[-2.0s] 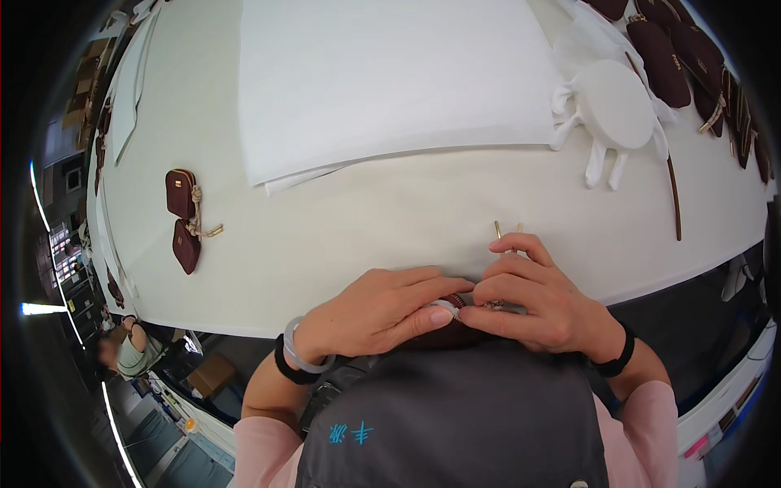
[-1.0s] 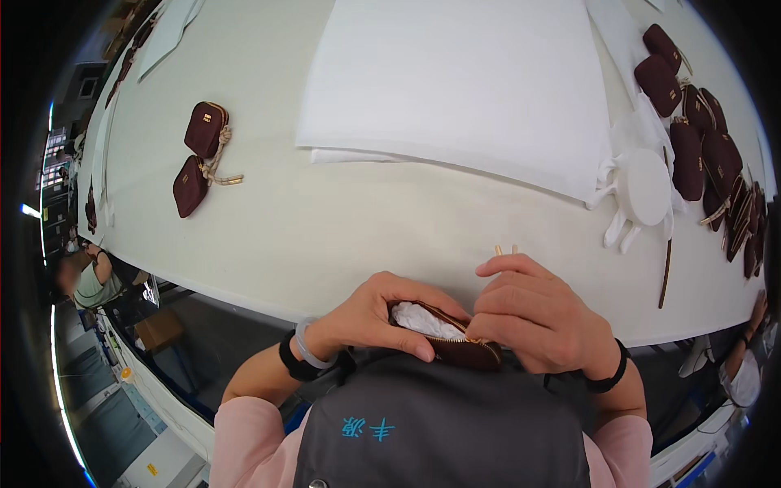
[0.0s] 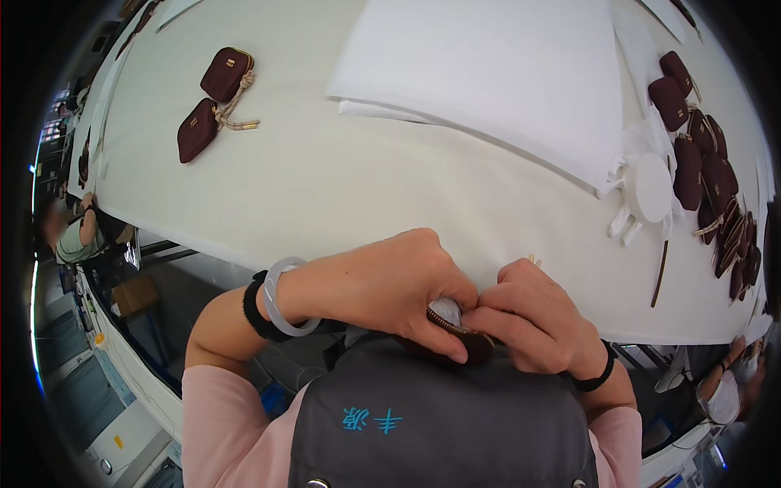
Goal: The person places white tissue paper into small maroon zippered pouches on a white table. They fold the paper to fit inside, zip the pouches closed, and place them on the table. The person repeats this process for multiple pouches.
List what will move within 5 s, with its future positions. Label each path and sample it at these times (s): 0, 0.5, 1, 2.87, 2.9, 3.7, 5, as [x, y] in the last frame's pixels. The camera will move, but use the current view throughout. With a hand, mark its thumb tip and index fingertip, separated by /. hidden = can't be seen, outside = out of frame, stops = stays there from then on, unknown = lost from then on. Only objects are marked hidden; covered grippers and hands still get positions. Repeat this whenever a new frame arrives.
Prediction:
maroon zippered pouch: [454, 334] [437, 309] [427, 316] [449, 359] [449, 360] [475, 363] [432, 188]
crumpled white tissue stuffing: [445, 311] [431, 287] [421, 297] [445, 355] [445, 355] hidden hidden
left hand: [450, 358]/[452, 323] [428, 359]/[458, 282] [438, 360]/[456, 320] [468, 389]/[450, 364] [473, 389]/[450, 366] [496, 401]/[509, 360] [392, 175]/[381, 136]
right hand: [487, 325]/[472, 309] [492, 317]/[471, 295] [482, 342]/[455, 318] [500, 360]/[480, 364] [503, 358]/[485, 364] [517, 362]/[504, 359] [416, 249]/[432, 111]

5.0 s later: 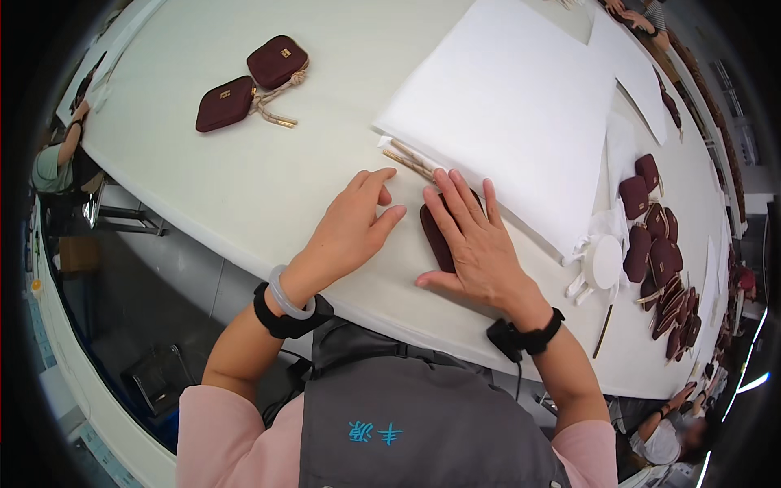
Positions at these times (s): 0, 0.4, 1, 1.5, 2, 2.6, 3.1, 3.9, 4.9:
maroon zippered pouch: [444, 232] [443, 231] [466, 238] [451, 247] [451, 235] [463, 241] [451, 245] [445, 239] [425, 211]
round weight wrapped in a white glove: [603, 262] [603, 262] [603, 262] [603, 262] [603, 262] [603, 262] [603, 262] [591, 251] [436, 244]
left hand: [398, 214]/[396, 178] [396, 209]/[392, 173] [444, 217]/[450, 162] [441, 238]/[442, 179] [434, 244]/[432, 183] [452, 215]/[477, 170] [448, 217]/[453, 182] [406, 232]/[419, 205] [380, 222]/[401, 188]
right hand: [423, 278]/[455, 171] [435, 270]/[474, 154] [477, 236]/[501, 161] [436, 291]/[460, 203] [437, 278]/[470, 187] [450, 299]/[519, 226] [436, 287]/[499, 225] [575, 250]/[606, 220] [422, 270]/[412, 219]

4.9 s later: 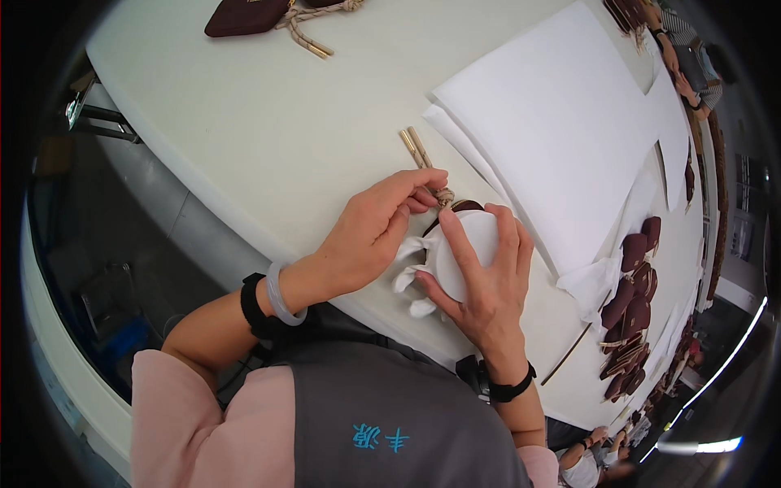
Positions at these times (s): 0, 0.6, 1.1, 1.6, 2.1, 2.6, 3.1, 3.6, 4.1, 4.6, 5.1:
maroon zippered pouch: [461, 212] [474, 254] [461, 240] [463, 226] [481, 275] [483, 298] [539, 340] [519, 311] [511, 287] [521, 287] [547, 297]
round weight wrapped in a white glove: [464, 254] [546, 292] [517, 273] [471, 267] [561, 313] [568, 322] stops
left hand: [407, 205]/[444, 176] [435, 226]/[463, 209] [424, 223]/[458, 209] [413, 219]/[454, 208] [444, 220]/[448, 196] [463, 308]/[483, 263] [520, 365]/[555, 311] [521, 309]/[525, 267] [526, 243]/[521, 230] [520, 296]/[516, 246] [519, 322]/[572, 240]
right hand: [431, 269]/[447, 217] [500, 314]/[584, 256] [469, 291]/[540, 229] [439, 289]/[481, 232] [541, 312]/[595, 297] [492, 323]/[520, 296] [541, 363]/[553, 318] [575, 288]/[547, 276] [559, 279]/[530, 264] [553, 303]/[564, 259] [579, 313]/[595, 273]

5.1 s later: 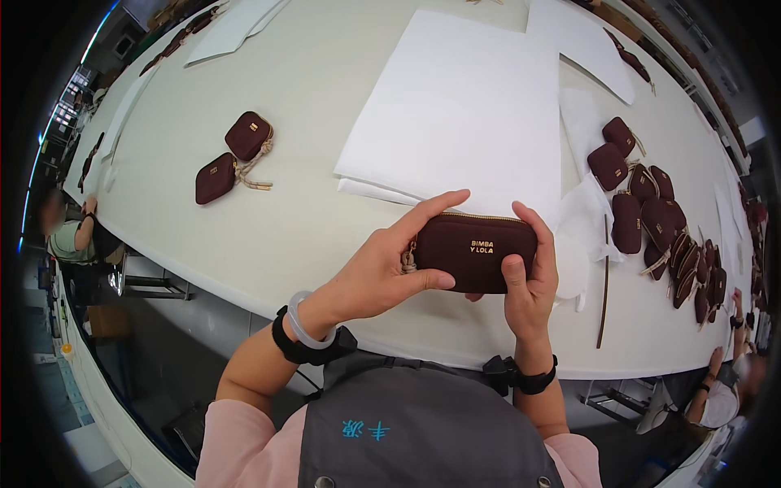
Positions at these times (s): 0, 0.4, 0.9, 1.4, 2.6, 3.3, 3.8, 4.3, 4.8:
maroon zippered pouch: [473, 254] [470, 275] [476, 290] [467, 258] [451, 234] [485, 271] [498, 247] [499, 246] [485, 246]
left hand: [456, 287]/[462, 198] [455, 271]/[457, 222] [442, 277]/[441, 238] [440, 204]/[464, 224] [435, 254]/[434, 189] [473, 281]/[483, 242] [483, 233]/[491, 214] [496, 231]/[494, 197] [474, 236]/[466, 204]
right hand: [515, 248]/[519, 207] [513, 272]/[517, 227] [531, 279]/[516, 242] [528, 232]/[493, 217] [557, 262]/[568, 236] [501, 264]/[510, 213] [533, 250]/[556, 202] [528, 263]/[562, 222] [508, 264]/[543, 210]

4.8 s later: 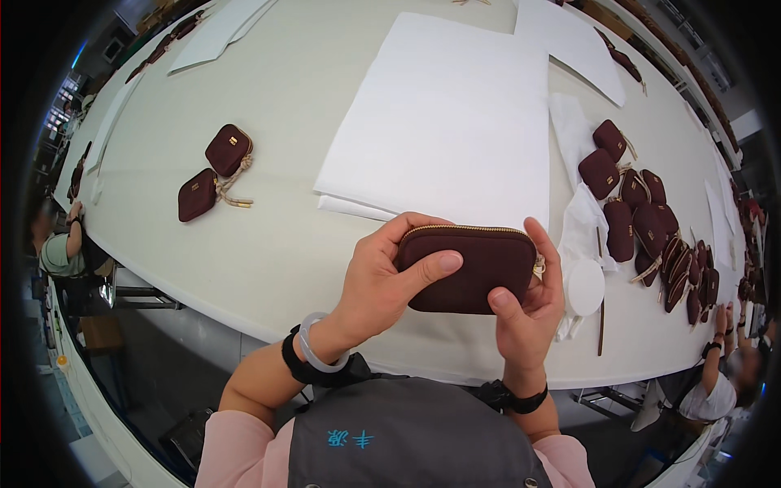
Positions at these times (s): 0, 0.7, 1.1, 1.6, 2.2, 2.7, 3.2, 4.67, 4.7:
maroon zippered pouch: [467, 270] [466, 282] [464, 269] [459, 271] [438, 303] [437, 243] [625, 216] [628, 193] [628, 193]
maroon zippered pouch: [228, 150] [228, 150] [228, 150] [228, 150] [228, 150] [228, 150] [228, 150] [265, 223] [274, 228]
left hand: [456, 261]/[447, 226] [448, 255]/[460, 231] [432, 223]/[461, 219] [430, 231]/[451, 225] [434, 298]/[433, 256] [472, 303]/[486, 228] [375, 234]/[382, 194] [252, 219]/[240, 208] [262, 225]/[248, 216]
right hand: [492, 288]/[529, 229] [500, 280]/[524, 245] [509, 252]/[514, 228] [523, 244]/[509, 227] [459, 320]/[514, 277] [461, 264]/[468, 208] [653, 213]/[638, 191] [413, 333]/[410, 308] [414, 330]/[412, 303]

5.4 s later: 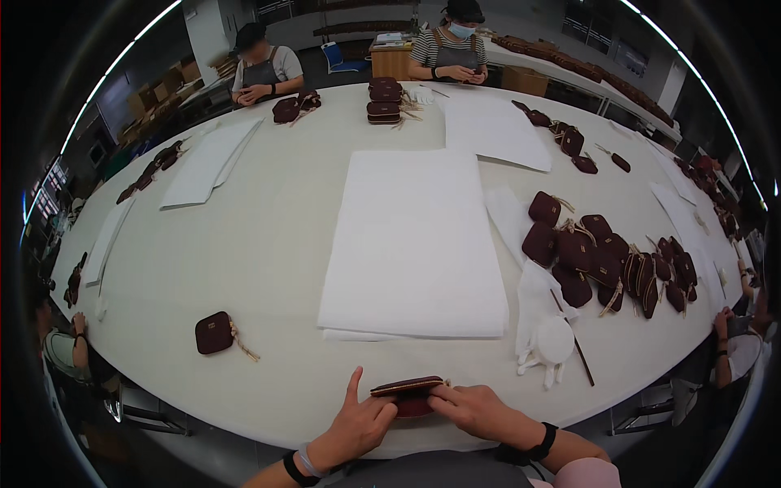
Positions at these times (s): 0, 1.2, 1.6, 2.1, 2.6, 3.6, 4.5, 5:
maroon zippered pouch: [408, 396] [408, 399] [423, 382] [416, 381] [410, 375] [354, 380] [390, 384] [407, 395]
white tissue paper sheet: [415, 238] [415, 238] [415, 238] [415, 238] [415, 238] [415, 238] [421, 256] [353, 323]
left hand: [388, 412]/[387, 416] [392, 428]/[408, 406] [410, 410]/[408, 406] [411, 411]/[409, 406] [392, 395]/[392, 393] [355, 401]/[363, 383] [385, 404]/[388, 393] [399, 396]/[402, 389]
right hand: [445, 409]/[436, 402] [443, 399]/[439, 398] [449, 397]/[434, 391] [454, 405]/[446, 408] [443, 385]/[435, 383] [446, 330]/[435, 312] [439, 276]/[426, 255] [408, 384]/[389, 369]

